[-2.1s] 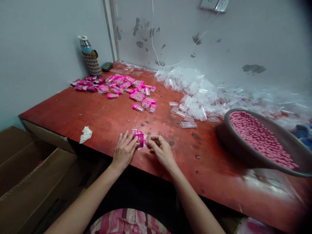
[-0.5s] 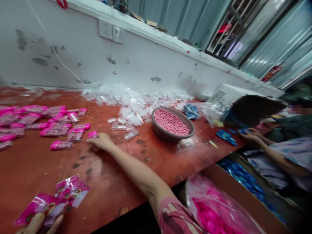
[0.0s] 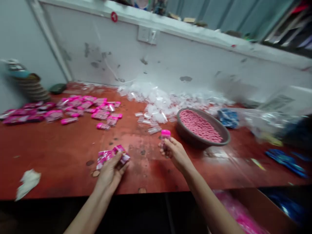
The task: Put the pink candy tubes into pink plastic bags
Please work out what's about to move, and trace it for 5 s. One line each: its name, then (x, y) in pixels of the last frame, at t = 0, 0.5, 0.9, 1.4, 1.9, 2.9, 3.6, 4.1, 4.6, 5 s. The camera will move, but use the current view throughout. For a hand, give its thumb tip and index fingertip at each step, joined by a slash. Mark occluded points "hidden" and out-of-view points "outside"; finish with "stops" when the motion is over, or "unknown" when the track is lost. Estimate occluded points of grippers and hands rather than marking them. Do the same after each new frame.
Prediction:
pink plastic bag: (121, 155) (125, 153) (124, 153) (127, 151) (129, 150) (131, 155) (131, 160) (124, 165) hidden hidden
pink-capped candy tube: (166, 138) (134, 166) (132, 166) (132, 164) (134, 164) (133, 167) (131, 170) (123, 173) hidden hidden
left hand: (119, 155)/(119, 153) (125, 153)/(124, 154) (123, 153)/(123, 156) (127, 154)/(127, 158) (134, 158)/(135, 161) (135, 165)/(135, 170) (133, 168)/(134, 177) (127, 172)/(129, 178) unknown
right hand: (165, 138)/(163, 141) (136, 169)/(135, 171) (135, 169)/(132, 170) (134, 168)/(131, 169) (134, 169)/(133, 171) (135, 172)/(134, 176) (133, 173)/(133, 178) (131, 178)/(133, 173) (124, 170)/(125, 172) (122, 165)/(122, 169)

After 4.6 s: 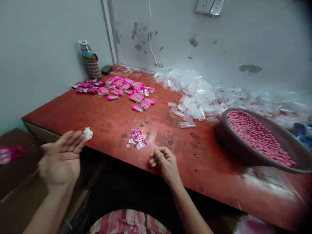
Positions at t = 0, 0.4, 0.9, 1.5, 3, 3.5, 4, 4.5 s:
pink plastic bag: (138, 138) (139, 137) (141, 137) (121, 137) (145, 131) (151, 130) (146, 135) (96, 130)
pink-capped candy tube: (137, 109) (137, 109) (137, 109) (136, 107) (152, 146) (151, 145) (148, 144) (101, 132)
right hand: (156, 150)/(155, 153) (154, 145)/(153, 149) (145, 135)/(147, 132) (134, 106)/(138, 107) (153, 145)/(150, 146) (155, 144)/(151, 146) (153, 148)/(154, 145) (144, 147)/(147, 145)

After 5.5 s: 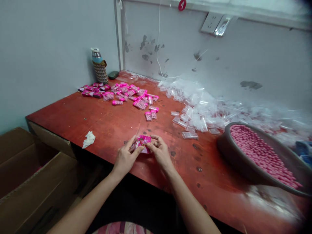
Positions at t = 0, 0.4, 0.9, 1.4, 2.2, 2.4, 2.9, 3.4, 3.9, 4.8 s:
pink plastic bag: (143, 143) (139, 144) (133, 138) (156, 142) (168, 145) (167, 144) (161, 144) (161, 151) (73, 139) hidden
pink-capped candy tube: (148, 116) (148, 116) (150, 121) (164, 156) (168, 160) (165, 161) (164, 161) (163, 159) (78, 143) hidden
pink plastic bag: hidden hidden (139, 144) (139, 144) (139, 144) (139, 144) (139, 144) (139, 144) (139, 144) (146, 145)
left hand: (142, 148)/(142, 140) (138, 145)/(139, 148) (131, 136)/(132, 137) (157, 143)/(157, 144) (171, 153)/(170, 157) (170, 153)/(169, 161) (165, 152)/(165, 157) (164, 159)/(163, 166) (86, 150)/(98, 144) (142, 151)/(143, 141)
right hand: (147, 143)/(150, 137) (147, 122)/(148, 124) (150, 123)/(150, 127) (163, 159)/(160, 162) (168, 162)/(164, 162) (168, 162)/(163, 163) (168, 165)/(164, 162) (167, 165)/(166, 162) (155, 159)/(155, 158) (148, 144)/(151, 139)

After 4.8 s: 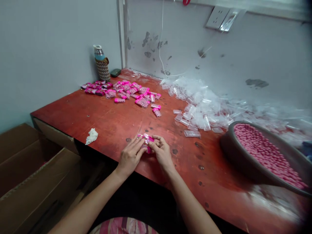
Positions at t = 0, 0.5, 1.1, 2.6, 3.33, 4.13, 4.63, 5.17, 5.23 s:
pink plastic bag: (148, 142) (142, 141) (136, 137) (159, 139) (158, 142) (154, 143) (154, 147) stops
pink-capped candy tube: (156, 112) (156, 112) (159, 123) (160, 154) (160, 155) (157, 157) (156, 158) stops
left hand: (144, 148)/(145, 139) (141, 141)/(142, 145) (134, 133)/(135, 134) (161, 149)/(161, 152) (157, 146)/(159, 153) (159, 151)/(157, 154) (160, 156)/(158, 165) (157, 156)/(156, 163) (156, 157)/(157, 163)
right hand: (151, 142)/(153, 137) (152, 120)/(154, 120) (157, 127)/(160, 130) (156, 157)/(155, 160) (157, 159)/(155, 164) (154, 160)/(152, 162) (153, 162)/(153, 166) stops

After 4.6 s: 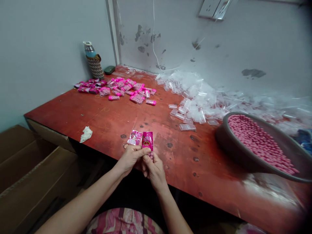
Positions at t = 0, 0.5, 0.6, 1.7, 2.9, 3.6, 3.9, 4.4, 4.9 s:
pink plastic bag: (147, 141) (146, 143) (146, 143) (152, 143) (144, 143) (21, 132) (21, 166) hidden hidden
pink-capped candy tube: (149, 152) (149, 154) (148, 154) (151, 151) (148, 152) (26, 135) hidden hidden hidden
left hand: (151, 150)/(150, 158) (148, 150)/(148, 157) (148, 150)/(149, 156) (144, 152)/(147, 155) (147, 147)/(148, 153) (38, 148)/(70, 133) (127, 141)/(126, 133) (133, 142)/(137, 137) (133, 133)/(133, 140)
right hand: (146, 156)/(146, 160) (144, 158)/(145, 162) (145, 156)/(145, 161) (150, 154)/(148, 158) (149, 160)/(150, 158) (151, 152)/(153, 150) (148, 149)/(148, 149) (142, 139)/(145, 135) (140, 121)/(141, 120)

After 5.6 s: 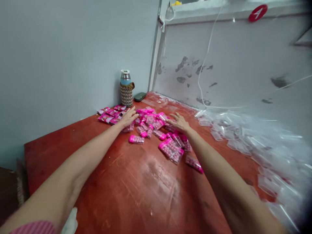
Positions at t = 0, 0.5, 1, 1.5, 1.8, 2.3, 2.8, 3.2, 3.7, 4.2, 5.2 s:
pile of pink-capped candy tubes: (154, 127) (160, 139) (179, 192) outside stops
left hand: (139, 115)/(139, 115) (154, 122)/(155, 118) (175, 161)/(174, 163) unknown

